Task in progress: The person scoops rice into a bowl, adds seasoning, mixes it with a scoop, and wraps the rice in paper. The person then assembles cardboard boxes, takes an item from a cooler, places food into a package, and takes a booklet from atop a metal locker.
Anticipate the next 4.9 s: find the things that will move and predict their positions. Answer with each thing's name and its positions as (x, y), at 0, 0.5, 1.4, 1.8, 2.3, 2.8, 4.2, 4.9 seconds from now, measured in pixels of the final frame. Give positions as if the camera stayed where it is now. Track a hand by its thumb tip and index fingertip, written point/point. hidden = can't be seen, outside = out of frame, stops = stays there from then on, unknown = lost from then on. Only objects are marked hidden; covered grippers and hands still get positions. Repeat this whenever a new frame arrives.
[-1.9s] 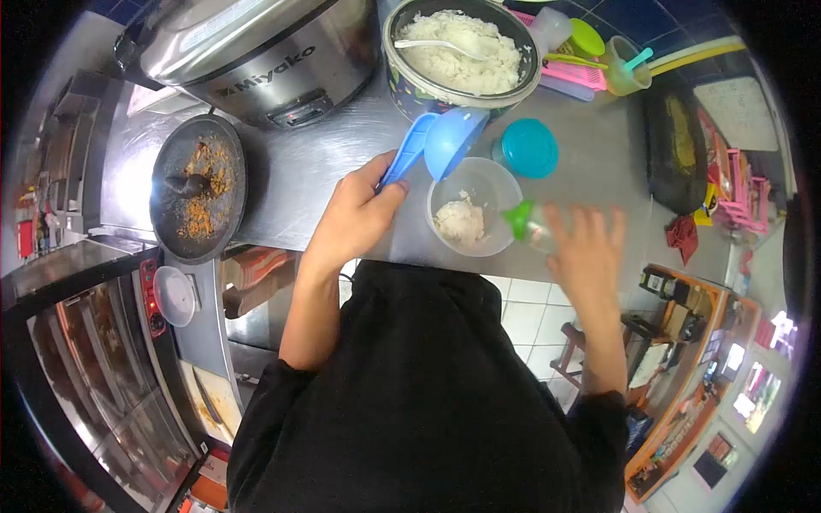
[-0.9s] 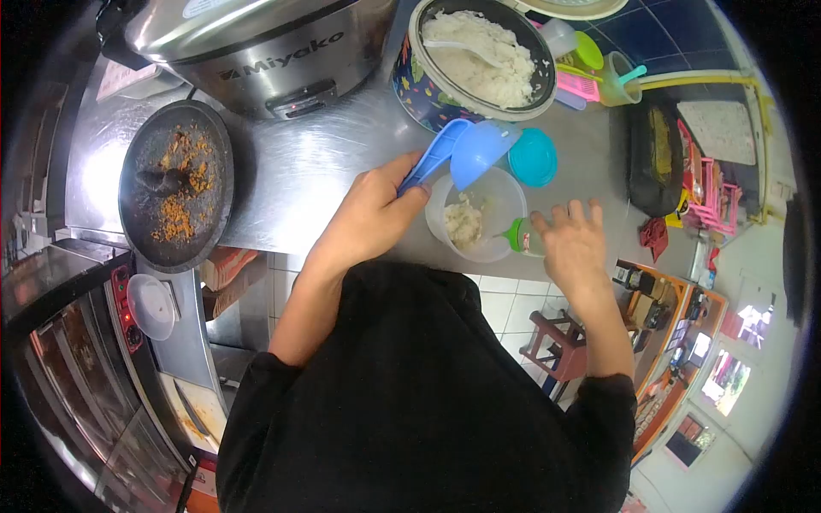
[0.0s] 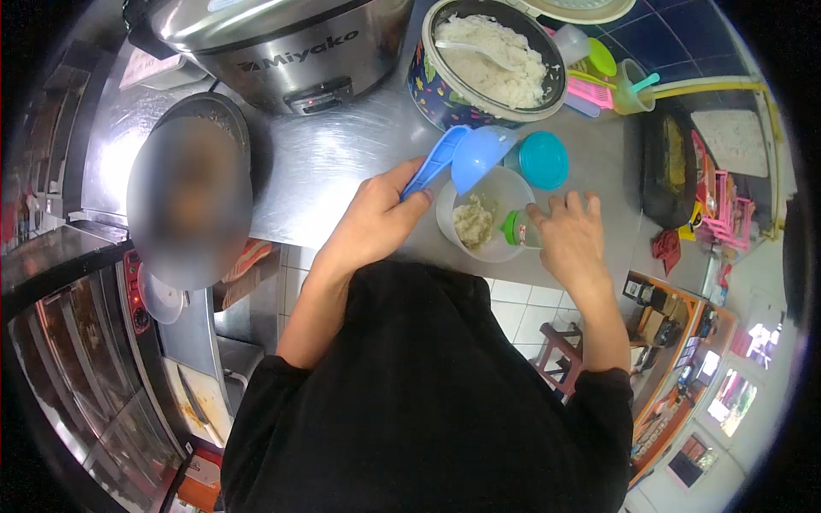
blue plastic scoop: (467, 155) (469, 159) (494, 171) (518, 191) (511, 198) (511, 238) (526, 227) (519, 236)
translucent plastic bowl: (485, 214) (485, 214) (485, 214) (485, 214) (486, 215) (485, 212) (486, 217) (509, 220)
seasoning shaker with green cap: (523, 230) (496, 213) (545, 259) (593, 194) (597, 145) stops
left hand: (424, 196)/(431, 175) (428, 197)/(433, 174) (455, 200)/(453, 178) (493, 215)/(488, 192) (485, 211)/(490, 190) (498, 237)/(515, 232) (506, 226)/(529, 217) (485, 236)/(521, 224)
right hand: (554, 234)/(534, 207) (530, 216)/(511, 192) (547, 285)/(559, 239) (589, 198)/(611, 192) (521, 233)/(527, 216) (527, 231)/(537, 210) (526, 235)/(537, 212) (550, 233)/(562, 208)

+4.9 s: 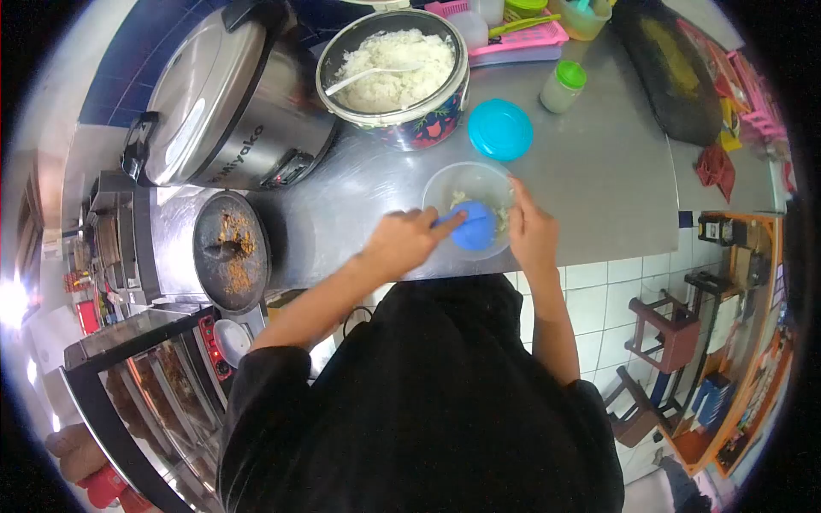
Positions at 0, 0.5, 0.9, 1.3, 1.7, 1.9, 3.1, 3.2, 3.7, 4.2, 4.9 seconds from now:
blue plastic scoop: (471, 224) (460, 222) (459, 221) (463, 212) (470, 197) (446, 199) (468, 224) (456, 220) (462, 232) (455, 216) (468, 250)
translucent plastic bowl: (470, 210) (446, 225) (462, 206) (468, 207) (463, 209) (456, 211) (458, 218) (460, 220) (447, 229) (442, 226) (448, 259)
left hand: (434, 237)/(465, 211) (438, 233)/(435, 227) (435, 233)/(445, 205) (438, 234)/(468, 216) (448, 214)/(476, 194) (417, 221)/(421, 198) (448, 245)/(471, 227) (435, 243)/(462, 224) (432, 240)/(429, 230) (425, 233)/(424, 232) (452, 264)/(450, 277)
right hand: (515, 207)/(513, 176) (484, 215)/(478, 186) (508, 205)/(507, 174) (511, 204)/(509, 174) (503, 203)/(498, 172) (496, 203)/(490, 173) (500, 209)/(494, 181) (500, 212)/(492, 184) (480, 210)/(472, 183) (474, 204)/(460, 182) (454, 219)/(438, 204)

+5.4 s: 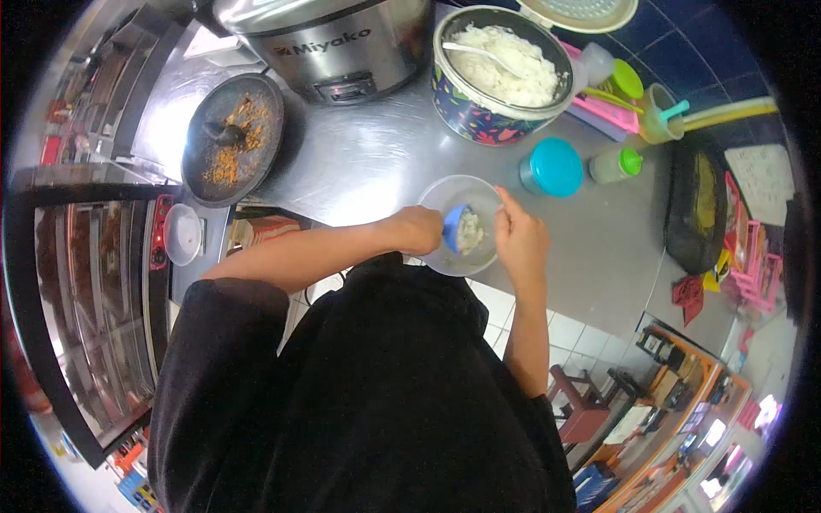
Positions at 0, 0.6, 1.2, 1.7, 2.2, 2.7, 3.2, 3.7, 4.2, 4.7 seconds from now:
blue plastic scoop: (459, 228) (486, 243) (472, 239) (497, 253) (490, 238) (486, 207) hidden hidden hidden hidden
translucent plastic bowl: (460, 226) (468, 230) (470, 236) (477, 234) (487, 231) (486, 205) (477, 217) stops
left hand: (434, 236)/(423, 236) (464, 245)/(463, 241) (446, 232)/(443, 229) (477, 260)/(466, 254) (465, 240)/(458, 243) (458, 208)/(457, 201) (248, 166)/(251, 161) (163, 145)/(168, 143) (156, 93)/(162, 91) (175, 64)/(184, 64)
right hand: (503, 212)/(499, 191) (509, 220)/(509, 200) (516, 228)/(513, 206) (532, 230)/(533, 216) (553, 234)/(554, 219) (507, 191)/(513, 177) (168, 102)/(177, 99) (199, 52)/(204, 41) (197, 43)/(203, 41) (197, 52)/(209, 42)

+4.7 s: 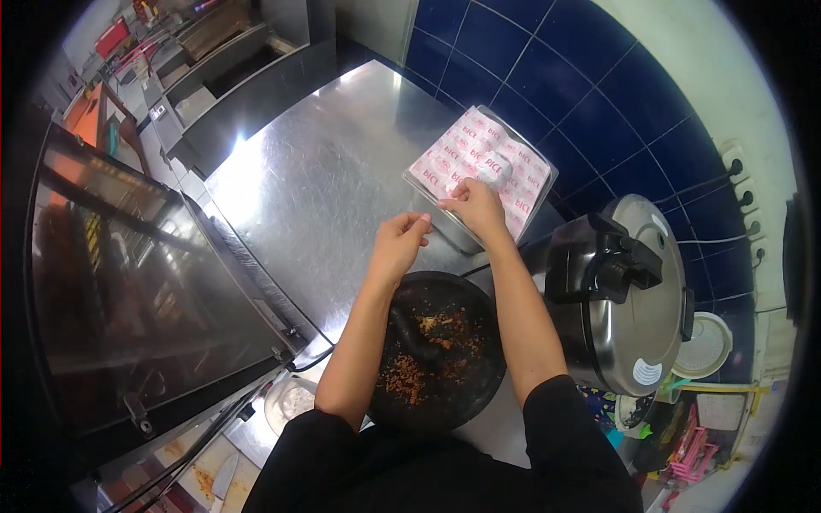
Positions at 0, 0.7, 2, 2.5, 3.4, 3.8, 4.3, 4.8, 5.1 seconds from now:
blue plastic scoop: hidden hidden hidden hidden (571, 457) (577, 475) (550, 465) (550, 462) (557, 474)
translucent plastic bowl: (547, 449) (547, 449) (547, 449) (547, 449) (547, 449) (560, 465) (537, 457) (544, 460) (552, 467)
white wrapping paper sheet with red print: (482, 172) (481, 172) (477, 166) (422, 157) (543, 440) (500, 418) (522, 428) (552, 442) (552, 442)
left hand: (429, 217)/(431, 221) (432, 190)/(436, 189) (450, 171)/(439, 186) (379, 148)/(388, 144) (558, 433)/(562, 427) (494, 402)/(482, 397) (532, 406)/(524, 399) (542, 474)/(541, 468) (555, 493)/(554, 484)
right hand: (441, 205)/(458, 200) (453, 186)/(455, 186) (478, 167)/(496, 142) (499, 155)/(529, 143) (564, 490)/(556, 484) (578, 499)/(579, 489) (556, 490)/(559, 479) (563, 491)/(562, 479) (568, 494)/(572, 482)

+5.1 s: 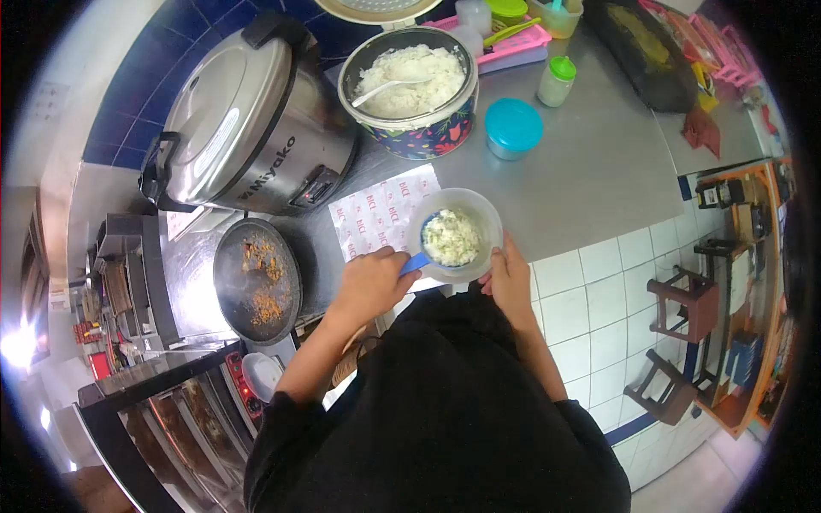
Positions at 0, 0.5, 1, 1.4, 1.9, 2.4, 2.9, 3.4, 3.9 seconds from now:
blue plastic scoop: (445, 241) (377, 233) (408, 233) (428, 233) (418, 230) (415, 228) (390, 215) (579, 47) (579, 47)
translucent plastic bowl: (457, 235) (519, 191) (533, 180) stops
white wrapping paper sheet with red print: (384, 221) (416, 225) (416, 226) (400, 227) (413, 226) stops
white rice cooker lid: (378, 9) (378, 9) (378, 9) (378, 9) (378, 9) (378, 9) (378, 9) (378, 9) outside
left hand: (413, 275)/(401, 265) (378, 268)/(374, 271) (390, 263)/(388, 260) (404, 273)/(396, 247) (402, 269)/(403, 241) (391, 270)/(397, 242) (380, 264)/(376, 240) (499, 147)/(496, 130) outside
right hand: (497, 247)/(498, 226) (470, 248)/(493, 230) (466, 238)/(483, 213) (445, 246)/(461, 222) (460, 245)/(471, 235) (461, 250)/(477, 235) (462, 253)/(475, 235) (471, 270)/(460, 254) (465, 267)/(459, 258)

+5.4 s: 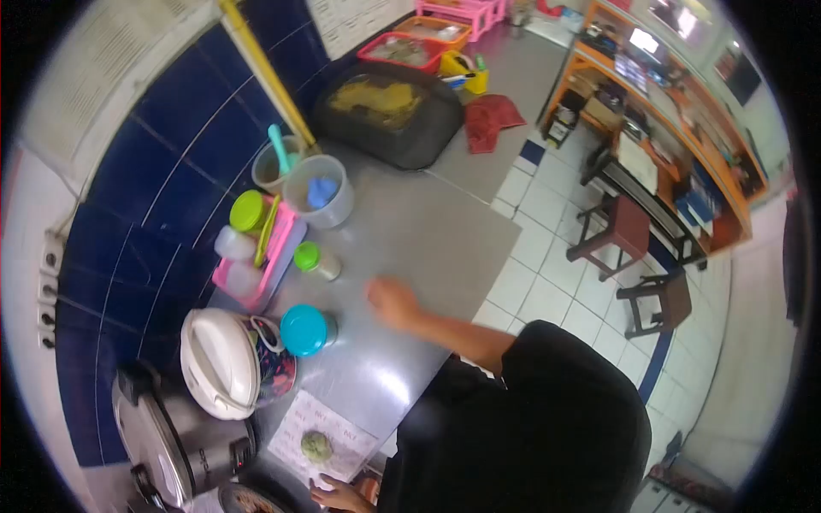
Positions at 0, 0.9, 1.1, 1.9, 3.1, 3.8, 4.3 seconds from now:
left hand: (320, 477)/(313, 482) (363, 473)/(347, 467) (350, 489)/(344, 486) (324, 492)/(329, 494) (303, 440)/(286, 429) (333, 478)/(322, 470) (329, 481)/(322, 475)
right hand: (372, 299)/(372, 294) (366, 472)/(360, 470) (360, 480)/(352, 474) (346, 450)/(354, 443) (346, 479)/(325, 472) (351, 465)/(337, 464) (354, 450)/(344, 448)

